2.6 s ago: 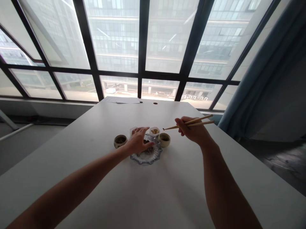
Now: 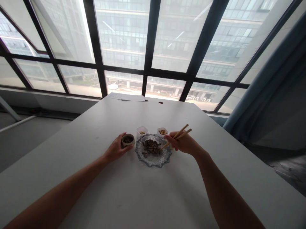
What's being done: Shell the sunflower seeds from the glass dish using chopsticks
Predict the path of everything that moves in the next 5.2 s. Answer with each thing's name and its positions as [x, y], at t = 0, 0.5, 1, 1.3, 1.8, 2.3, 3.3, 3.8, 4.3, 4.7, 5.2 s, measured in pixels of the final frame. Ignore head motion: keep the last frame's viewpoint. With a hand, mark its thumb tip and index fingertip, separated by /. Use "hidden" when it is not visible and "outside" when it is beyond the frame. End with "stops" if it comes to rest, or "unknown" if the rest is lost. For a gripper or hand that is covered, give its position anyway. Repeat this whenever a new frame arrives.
pair of wooden chopsticks: [176, 137] [181, 130] [166, 136] [165, 142] [169, 140] [166, 141] [164, 139] [164, 139] [165, 138] [190, 129] [195, 127]
left hand: [132, 145]/[127, 133] [133, 146]/[128, 133] [133, 147]/[129, 134] [133, 148]/[129, 134] [133, 147]/[128, 134] [133, 146]/[128, 134] [133, 147]/[128, 134] [133, 147]/[128, 134] [133, 146]/[128, 134] [131, 141]/[127, 129] [174, 148]/[173, 132]
right hand: [164, 136]/[172, 144] [174, 121]/[173, 130] [156, 129]/[155, 138] [153, 142]/[162, 151] [157, 137]/[163, 145] [154, 140]/[159, 147] [153, 136]/[158, 144] [155, 133]/[158, 141] [155, 133]/[158, 141] [176, 123]/[177, 132] [183, 123]/[188, 133]

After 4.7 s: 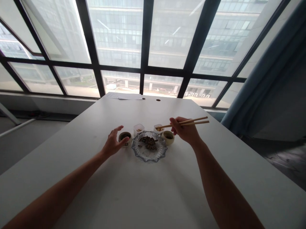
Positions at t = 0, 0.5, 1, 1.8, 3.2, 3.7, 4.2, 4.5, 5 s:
pair of wooden chopsticks: [183, 124] [188, 122] [186, 123] [176, 128] [157, 133] [166, 133] [168, 131] [170, 130] [172, 128]
left hand: [128, 138]/[124, 128] [170, 144]/[170, 128] [170, 145]/[173, 130] [135, 129]/[135, 124] [132, 147]/[128, 131] stops
right hand: [169, 119]/[171, 128] [177, 119]/[183, 128] [176, 122]/[181, 131] [165, 126]/[171, 135] [148, 127]/[147, 133] [155, 130]/[159, 138] [157, 127]/[160, 136] [160, 124]/[161, 132] [164, 121]/[163, 129]

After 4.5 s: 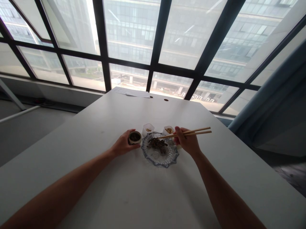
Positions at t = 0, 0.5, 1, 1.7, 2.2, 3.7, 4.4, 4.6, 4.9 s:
pair of wooden chopsticks: [185, 134] [188, 133] [183, 138] [172, 143] [175, 141] [178, 137] [205, 128] [216, 127] [220, 126]
left hand: [140, 145]/[136, 130] [140, 146]/[136, 130] [139, 146]/[137, 131] [139, 146]/[137, 131] [140, 145]/[136, 130] [138, 142]/[134, 129] [155, 139]/[152, 126] [175, 145]/[173, 130] [180, 147]/[180, 130]
right hand: [175, 126]/[173, 135] [181, 123]/[176, 132] [174, 129]/[168, 136] [162, 136]/[158, 141] [165, 136]/[169, 146] [168, 133]/[171, 141] [196, 120]/[192, 129] [205, 120]/[200, 129] [209, 118]/[204, 128]

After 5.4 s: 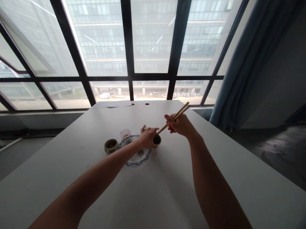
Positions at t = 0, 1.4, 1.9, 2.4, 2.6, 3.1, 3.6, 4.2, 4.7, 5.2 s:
pair of wooden chopsticks: [173, 119] [156, 128] [150, 136] [160, 126] [156, 127] [140, 137] [146, 139] [144, 139] [142, 141] [144, 138]
left hand: [157, 147]/[160, 130] [119, 134]/[119, 129] [114, 143]/[113, 137] [118, 150]/[115, 138] stops
right hand: [164, 116]/[167, 125] [147, 127]/[153, 135] [140, 136]/[148, 143] [153, 121]/[156, 129] [146, 122]/[148, 129] [130, 132]/[131, 138] [136, 138]/[143, 145] [133, 137]/[139, 145] [132, 138]/[139, 145] unknown

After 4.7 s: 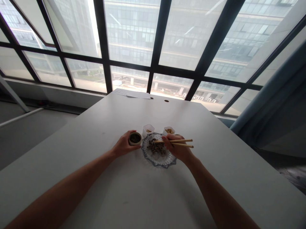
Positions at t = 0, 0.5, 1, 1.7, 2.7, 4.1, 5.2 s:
pair of wooden chopsticks: [173, 142] [176, 140] [179, 138] [180, 137] [217, 128] [203, 131] [186, 137]
left hand: [140, 146]/[137, 132] [140, 146]/[137, 132] [140, 146]/[137, 132] [140, 145]/[136, 132] [179, 146]/[182, 132] [179, 146]/[181, 133] [139, 144]/[134, 131]

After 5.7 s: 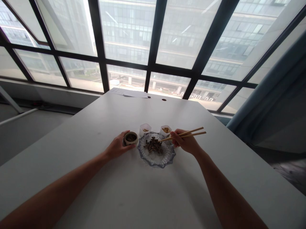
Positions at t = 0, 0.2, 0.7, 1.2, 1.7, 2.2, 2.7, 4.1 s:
pair of wooden chopsticks: [183, 135] [186, 132] [186, 140] [167, 143] [172, 140] [171, 140] [173, 139] [213, 128]
cream ceramic cup with dark markings: [131, 139] [131, 139] [130, 139] [130, 140] [130, 140] [130, 139] [130, 139] [136, 142]
cream ceramic cup: hidden [175, 140] [175, 140] [175, 140] hidden hidden hidden [182, 142]
left hand: [135, 145]/[131, 131] [135, 146]/[131, 132] [135, 146]/[131, 132] [134, 147]/[132, 133] [134, 146]/[131, 132] [135, 146]/[131, 132] [134, 145]/[131, 132] [176, 146]/[179, 129]
right hand: [170, 132]/[173, 139] [178, 125]/[177, 133] [170, 132]/[170, 139] [155, 135]/[154, 141] [160, 135]/[164, 144] [159, 135]/[163, 145] [162, 134]/[165, 142] [198, 122]/[200, 132]

